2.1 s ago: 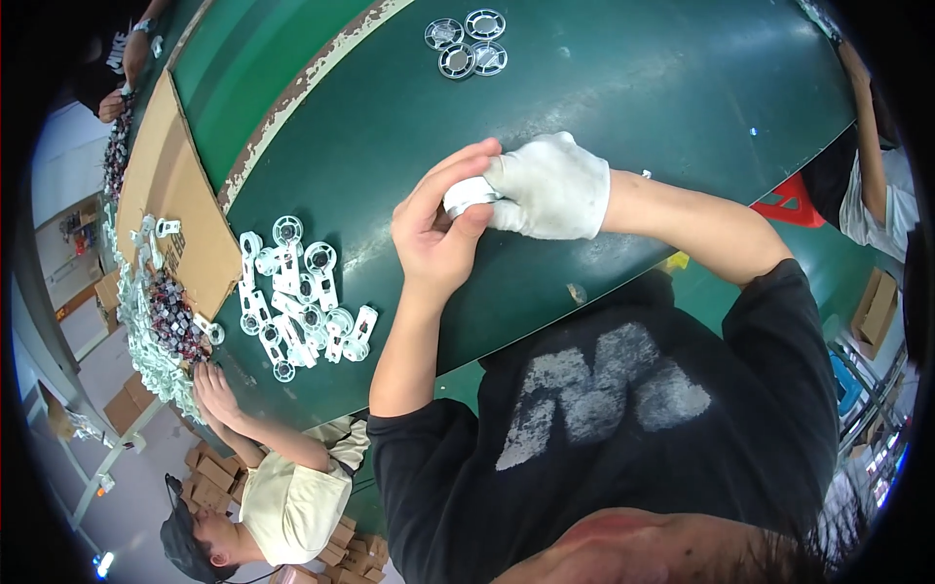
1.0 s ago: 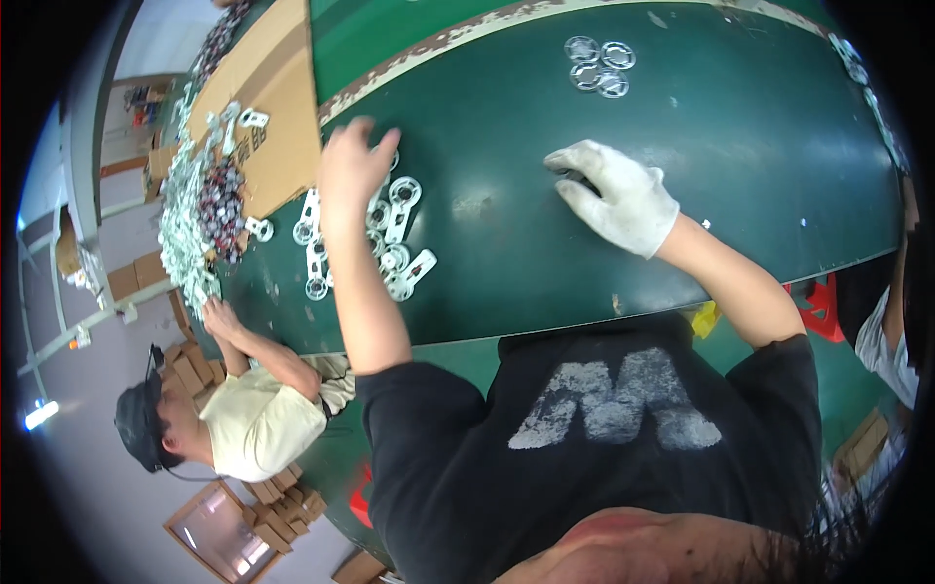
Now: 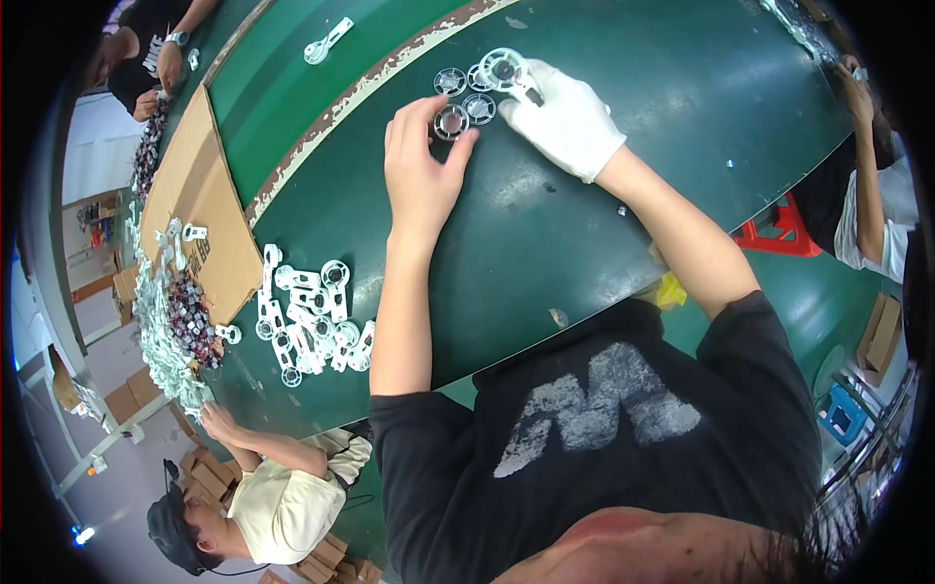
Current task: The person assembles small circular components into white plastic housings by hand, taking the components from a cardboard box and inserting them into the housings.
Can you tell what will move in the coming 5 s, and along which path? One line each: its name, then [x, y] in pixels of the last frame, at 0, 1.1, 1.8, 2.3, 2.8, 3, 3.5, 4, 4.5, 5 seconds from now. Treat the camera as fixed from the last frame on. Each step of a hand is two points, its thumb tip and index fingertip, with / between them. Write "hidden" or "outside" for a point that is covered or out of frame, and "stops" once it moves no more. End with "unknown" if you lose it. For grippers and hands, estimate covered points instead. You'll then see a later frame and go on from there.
white plastic housing: [511, 77] [468, 210] [462, 222] [449, 240] [309, 128] [235, 106] stops
white plastic housing: [270, 267] [270, 267] [270, 267] [270, 267] [264, 259] [262, 255] [256, 247] [500, 94] [505, 100] [501, 124]
round spoked grille cover: [450, 123] [458, 210] [452, 223] [446, 236] [294, 150] [240, 101] stops
round spoked grille cover: [479, 109] [479, 109] [479, 109] [479, 109] [479, 109] [479, 109] [479, 109] [470, 112] [468, 171] [468, 165]
left hand: [467, 137]/[444, 105] [488, 228]/[466, 185] [471, 246]/[473, 200] [485, 255]/[479, 216] [296, 133]/[306, 130] [265, 168]/[260, 164] [277, 233]/[251, 242] [480, 125]/[467, 104] [483, 175]/[470, 154] [478, 181]/[458, 158]
right hand: [503, 103]/[511, 76] [505, 211]/[504, 198] [464, 254]/[482, 242] [473, 250]/[475, 228] [473, 220]/[453, 174] [474, 222]/[456, 190] [471, 228]/[453, 196] [483, 112]/[483, 101] [487, 132]/[489, 133] [507, 147]/[509, 133]

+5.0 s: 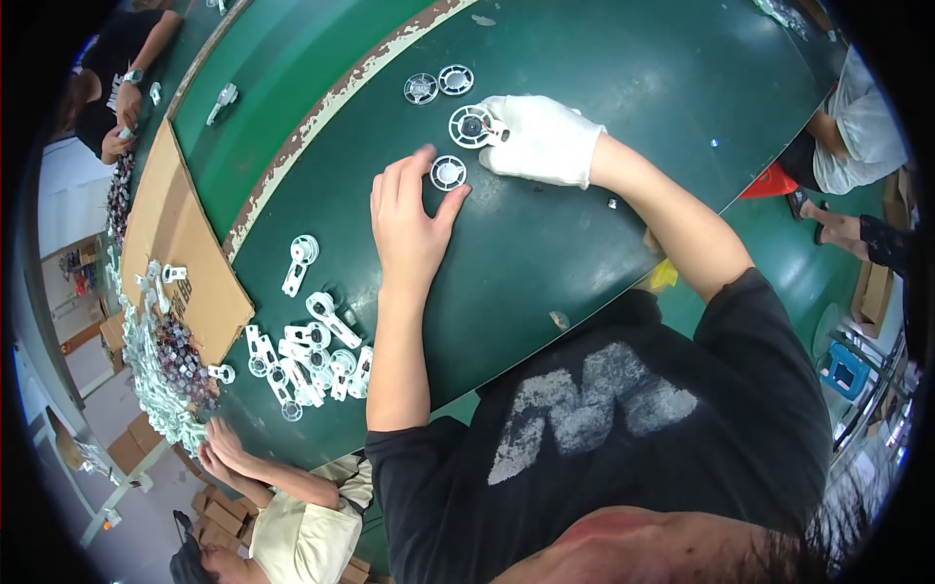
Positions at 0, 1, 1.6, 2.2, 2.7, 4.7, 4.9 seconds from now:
white plastic housing: [481, 128] [482, 182] [477, 186] [458, 207] [267, 149] [240, 110] [240, 110]
white plastic housing: [299, 263] [299, 263] [299, 263] [299, 263] [299, 263] [466, 172] [470, 195]
round spoked grille cover: [449, 174] [469, 184] [464, 187] [451, 201] [253, 163] [247, 104] [247, 104]
round spoked grille cover: [421, 89] [421, 89] [421, 89] [421, 89] [421, 89] [418, 197] [447, 198]
left hand: [460, 190]/[438, 168] [488, 201]/[464, 158] [475, 202]/[467, 162] [463, 223]/[465, 175] [243, 159]/[256, 158] [438, 208]/[413, 192] [462, 214]/[441, 190]
right hand: [488, 152]/[488, 136] [506, 187]/[503, 177] [490, 198]/[500, 182] [452, 228]/[456, 207] [453, 204]/[442, 174] [486, 176]/[472, 152] [490, 197]/[474, 176]

